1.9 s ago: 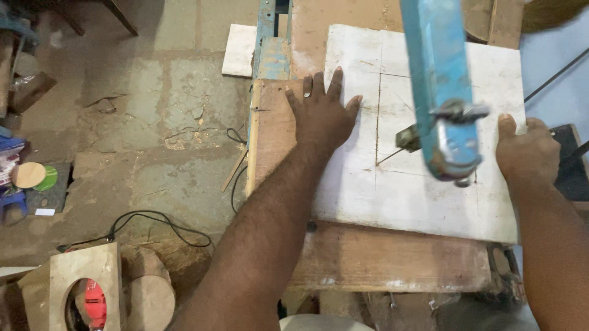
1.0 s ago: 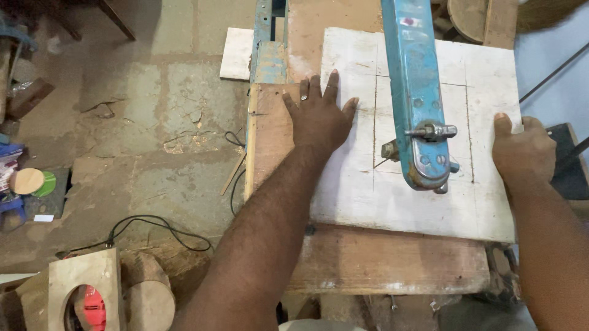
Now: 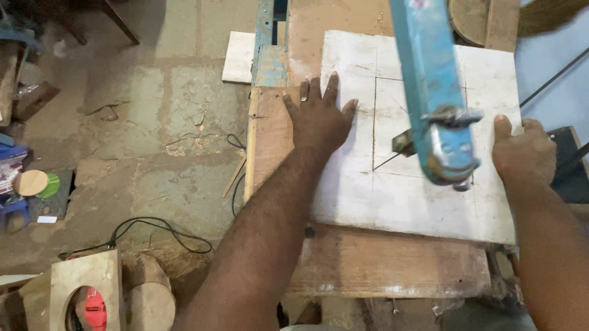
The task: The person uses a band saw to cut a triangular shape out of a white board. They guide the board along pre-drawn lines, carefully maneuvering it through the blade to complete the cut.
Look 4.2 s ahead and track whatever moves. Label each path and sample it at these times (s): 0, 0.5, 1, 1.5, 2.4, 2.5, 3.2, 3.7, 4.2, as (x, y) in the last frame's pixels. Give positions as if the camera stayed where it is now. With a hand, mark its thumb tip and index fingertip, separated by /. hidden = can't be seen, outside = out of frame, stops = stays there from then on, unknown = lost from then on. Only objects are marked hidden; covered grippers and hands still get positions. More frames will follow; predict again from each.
white board with drawn lines: (420, 133) (419, 134) (418, 132) (419, 131) (429, 145) (431, 150) (439, 168) (440, 164) (433, 171)
left hand: (353, 105)/(330, 76) (353, 103)/(332, 74) (351, 104)/(332, 76) (349, 129)/(332, 103) (353, 144)/(339, 115) (356, 142)/(335, 109) (364, 144)/(332, 116) (364, 145)/(334, 115) (358, 142)/(333, 110)
right hand: (499, 120)/(527, 126) (500, 119)/(525, 130) (496, 121)/(520, 130) (498, 122)/(518, 125) (509, 152)/(532, 166) (511, 163)/(531, 176) (523, 202)/(538, 217) (535, 144)/(570, 118) (517, 156)/(540, 138)

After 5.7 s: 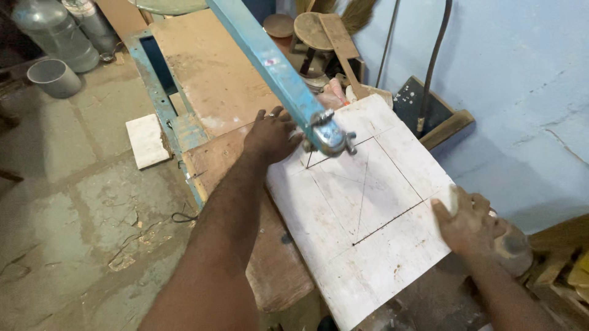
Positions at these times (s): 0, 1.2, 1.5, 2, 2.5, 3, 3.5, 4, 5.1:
left hand: (301, 137)/(294, 130) (299, 140)/(280, 119) (299, 139)/(280, 120) (299, 137)/(280, 119) (300, 137)/(280, 119) (296, 140)/(282, 129) (296, 141)/(276, 126) stops
right hand: (434, 204)/(455, 187) (397, 262)/(403, 236) (390, 267)/(393, 244) (392, 265)/(393, 242) (392, 261)/(393, 240) (393, 260)/(394, 240) (395, 262)/(398, 240) (398, 258)/(399, 237) (397, 253)/(399, 231)

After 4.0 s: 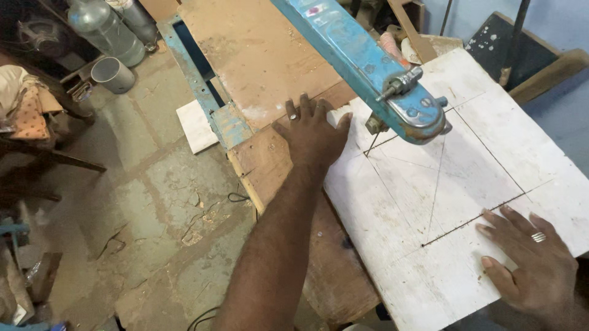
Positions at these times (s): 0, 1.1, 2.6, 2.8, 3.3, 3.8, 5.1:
right hand: (485, 254)/(486, 228) (484, 248)/(486, 220) (489, 241)/(487, 216) stops

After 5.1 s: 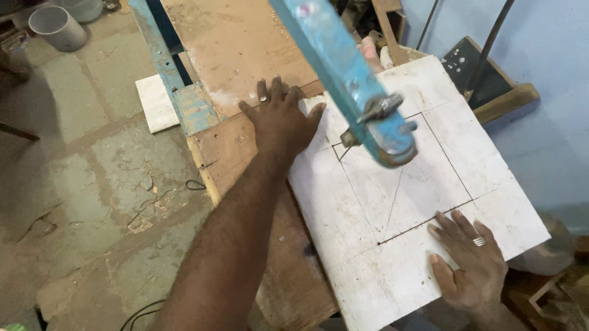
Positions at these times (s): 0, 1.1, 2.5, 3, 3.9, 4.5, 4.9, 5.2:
right hand: (436, 249)/(438, 225) (434, 248)/(436, 226) (432, 244)/(434, 220) (429, 244)/(430, 220) (429, 239)/(431, 219) stops

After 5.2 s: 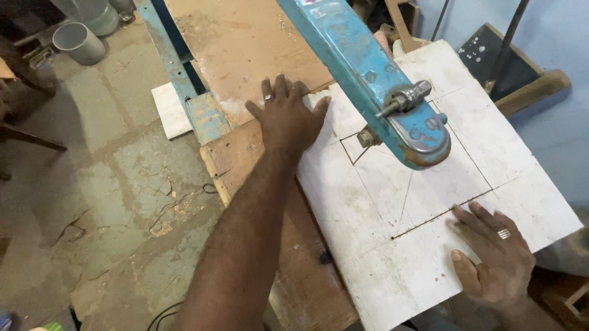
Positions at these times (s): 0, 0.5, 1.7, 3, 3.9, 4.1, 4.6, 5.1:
left hand: (325, 102)/(299, 87) (326, 99)/(300, 82) (324, 97)/(300, 84) (324, 95)/(298, 82) (323, 94)/(299, 81) (323, 95)/(300, 82) (319, 93)/(297, 80) (319, 91)/(296, 84)
right hand: (456, 241)/(457, 217) (456, 242)/(454, 218) (454, 240)/(452, 213) (456, 239)/(454, 213) (447, 237)/(447, 210) (438, 236)/(441, 205) (427, 240)/(432, 214) (429, 237)/(432, 215)

